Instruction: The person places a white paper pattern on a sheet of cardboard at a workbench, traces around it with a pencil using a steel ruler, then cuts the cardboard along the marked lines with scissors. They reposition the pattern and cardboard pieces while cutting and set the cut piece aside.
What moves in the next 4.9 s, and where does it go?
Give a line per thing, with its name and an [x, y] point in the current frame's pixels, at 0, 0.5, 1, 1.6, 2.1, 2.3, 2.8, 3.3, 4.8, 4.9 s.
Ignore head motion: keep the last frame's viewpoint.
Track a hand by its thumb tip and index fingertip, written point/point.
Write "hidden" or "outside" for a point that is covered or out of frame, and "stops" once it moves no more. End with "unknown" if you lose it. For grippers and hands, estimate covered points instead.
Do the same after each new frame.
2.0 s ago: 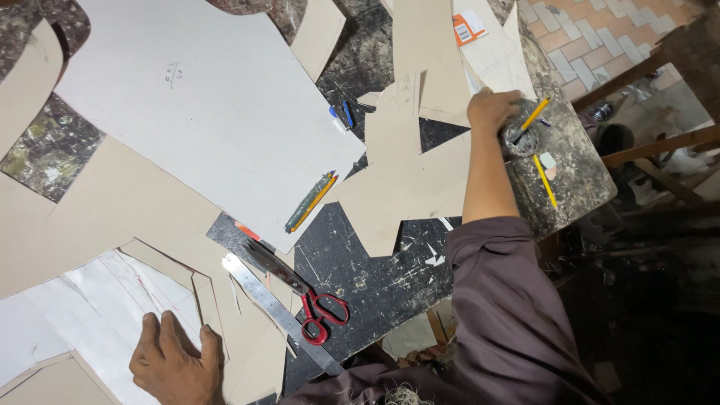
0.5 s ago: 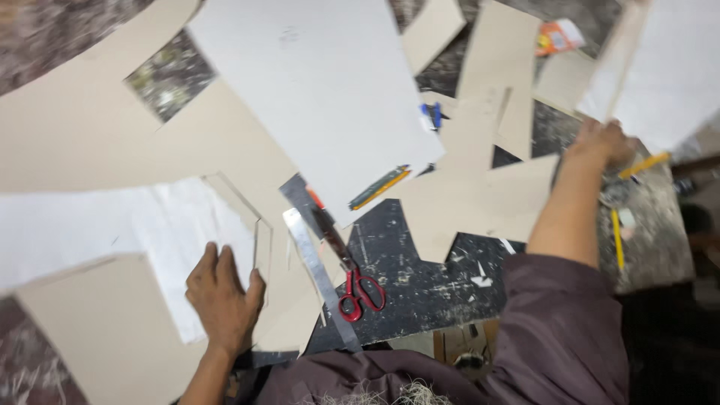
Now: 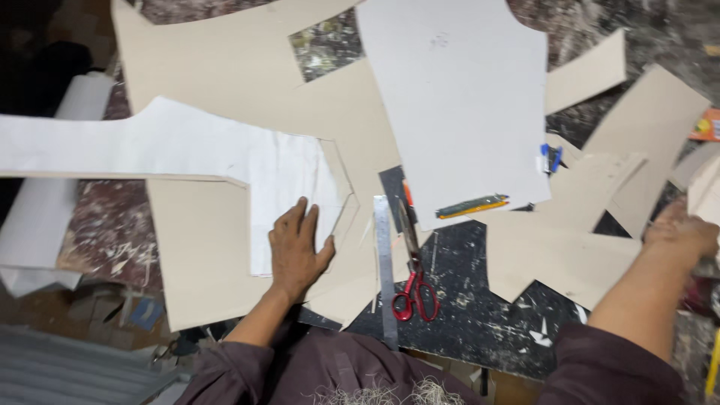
small white pattern pieces: [706, 189] [715, 181] outside stops
wide white paper pattern: [459, 96] [459, 96] [459, 96] [459, 96] [459, 96] [449, 66] [451, 60] [486, 67] hidden [500, 170]
utility knife and yellow pencil bunch: [472, 206] [472, 206] [472, 206] [472, 206] [472, 206] [466, 185] [476, 154] [538, 152] hidden [520, 231]
left hand: [330, 240]/[313, 207] [323, 239]/[305, 208] [329, 244]/[312, 212] [321, 259]/[319, 225] [319, 260]/[316, 225] [319, 259]/[316, 225] stops
right hand: [715, 212]/[719, 202] [579, 216]/[599, 209] [376, 298]/[391, 278] [453, 241]/[464, 237] [469, 181]/[461, 197] [471, 171]/[465, 195] [480, 139]/[467, 145] [515, 153]/[557, 151] outside outside

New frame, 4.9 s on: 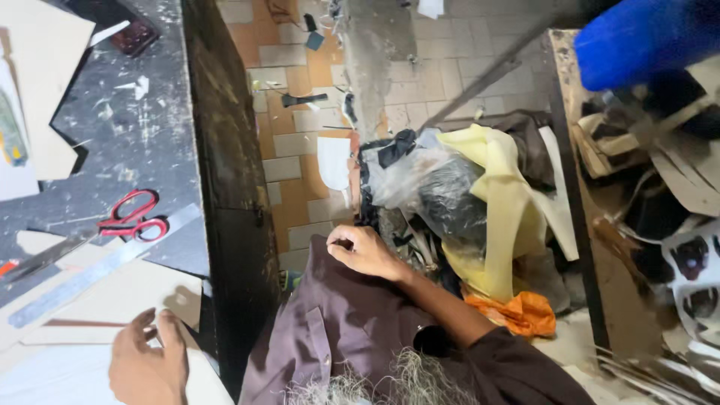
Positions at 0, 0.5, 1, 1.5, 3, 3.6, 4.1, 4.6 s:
long white pattern with cardboard backing: [51, 377] [51, 377] [51, 377] [51, 377] [51, 377] [51, 377] [51, 377] outside
large beige cardboard sheet: [135, 295] [135, 295] [135, 295] [135, 295] [135, 295] [135, 295] [135, 295] outside
left hand: [162, 318]/[143, 321] [303, 387]/[302, 382] outside outside outside outside outside outside
right hand: [331, 250]/[330, 245] [312, 300]/[305, 296] outside outside outside outside [151, 381]/[99, 345] [102, 357]/[102, 333]

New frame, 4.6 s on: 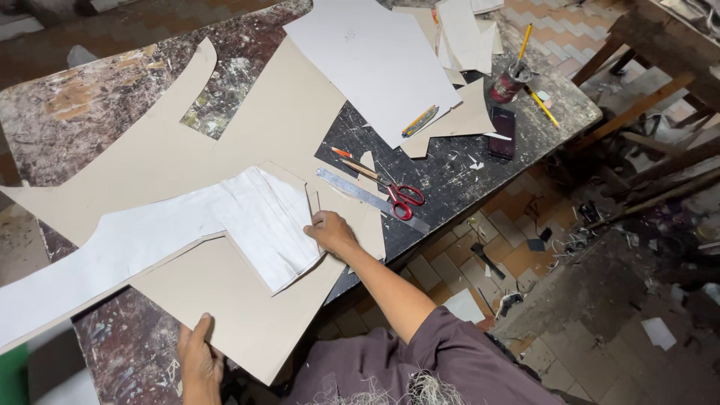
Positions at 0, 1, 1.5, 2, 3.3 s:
wide white paper pattern: [371, 62] [371, 62] [371, 62] [353, 57] hidden
utility knife and yellow pencil bunch: [420, 120] [420, 120] [420, 120] [392, 118] hidden
long white pattern with cardboard backing: [158, 231] [278, 77] [278, 64] [278, 64] hidden
large beige cardboard sheet: [169, 174] hidden hidden [187, 234] hidden
right hand: [304, 230]/[314, 222] [351, 164]/[352, 168] [373, 155]/[372, 154] [402, 107]/[406, 106] [453, 275]/[456, 262]

